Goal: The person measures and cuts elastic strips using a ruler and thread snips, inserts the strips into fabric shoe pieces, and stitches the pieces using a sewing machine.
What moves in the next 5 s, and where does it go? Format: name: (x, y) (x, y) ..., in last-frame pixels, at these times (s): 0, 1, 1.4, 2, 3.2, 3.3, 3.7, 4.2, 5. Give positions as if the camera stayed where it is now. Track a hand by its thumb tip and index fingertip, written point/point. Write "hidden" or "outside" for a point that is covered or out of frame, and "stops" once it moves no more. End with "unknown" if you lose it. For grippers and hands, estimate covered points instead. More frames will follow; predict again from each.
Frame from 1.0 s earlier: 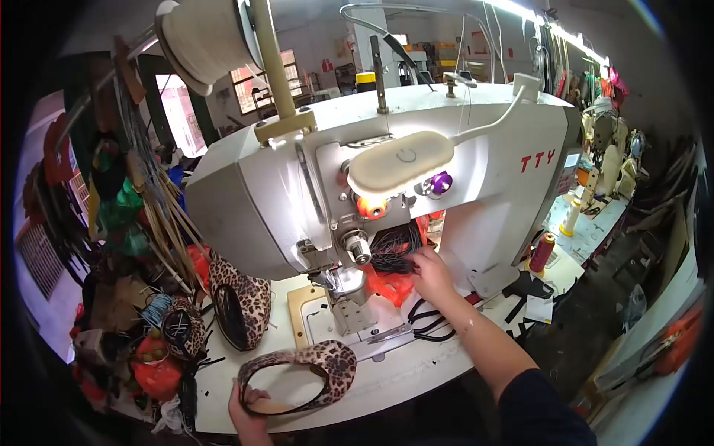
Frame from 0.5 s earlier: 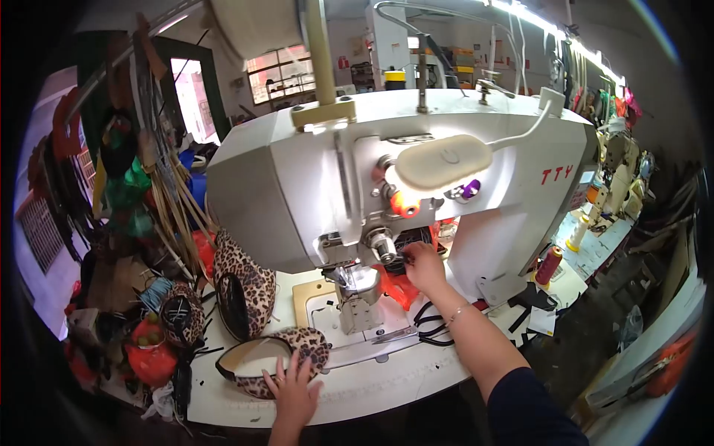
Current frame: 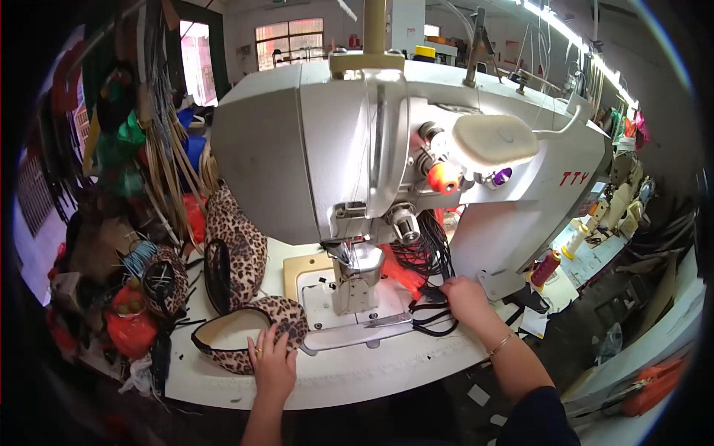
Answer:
leopard-print fabric shoe upper: (262, 332) (263, 333) (263, 333) (263, 333) (263, 333) (263, 333) (263, 333) (319, 348) (320, 349)
thin black elastic strip: (444, 273) (389, 362) (360, 381) (344, 376) (362, 370) (361, 370) (365, 370) (352, 365) (346, 358)
red and black thread snips: hidden (404, 369) (377, 384) (357, 383) (389, 368) (389, 368) (396, 367) (378, 371) hidden
left hand: (294, 355)/(286, 337) (375, 378)/(378, 363) (347, 387)/(347, 381) (342, 402)/(331, 384) (353, 407)/(342, 377) (352, 408)/(341, 377) (283, 355)/(274, 340) (300, 330)/(309, 339) (335, 361)/(340, 356)
right hand: (449, 297)/(445, 293) (411, 366)/(395, 353) (389, 383)/(368, 374) (364, 380)/(353, 374) (389, 374)/(386, 364) (387, 374)/(386, 365) (397, 370)/(391, 360) (368, 366)/(367, 358) unknown

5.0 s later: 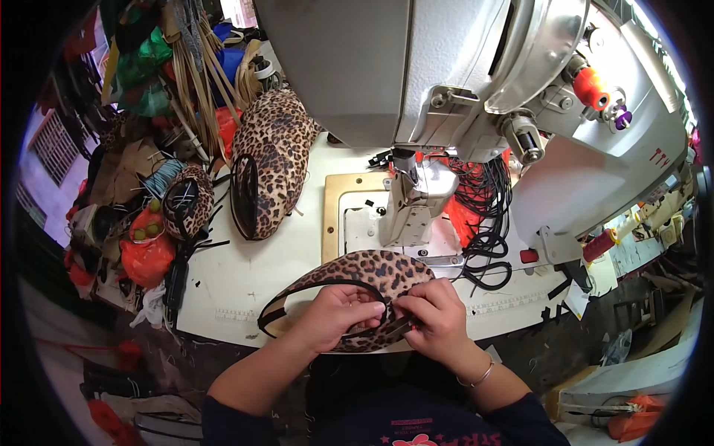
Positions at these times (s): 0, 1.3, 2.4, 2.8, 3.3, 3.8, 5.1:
leopard-print fabric shoe upper: (359, 288) (388, 220) (397, 217) (402, 215) (401, 218) (402, 215) (300, 260)
red and black thread snips: hidden hidden (551, 259) (549, 259) (550, 259) (548, 264) (491, 278)
left hand: (377, 305)/(382, 300) (397, 185)/(402, 177) (396, 184)/(401, 169) (396, 190)/(382, 173) (400, 189)/(394, 177) (398, 186)/(394, 174) (344, 270)/(346, 264)

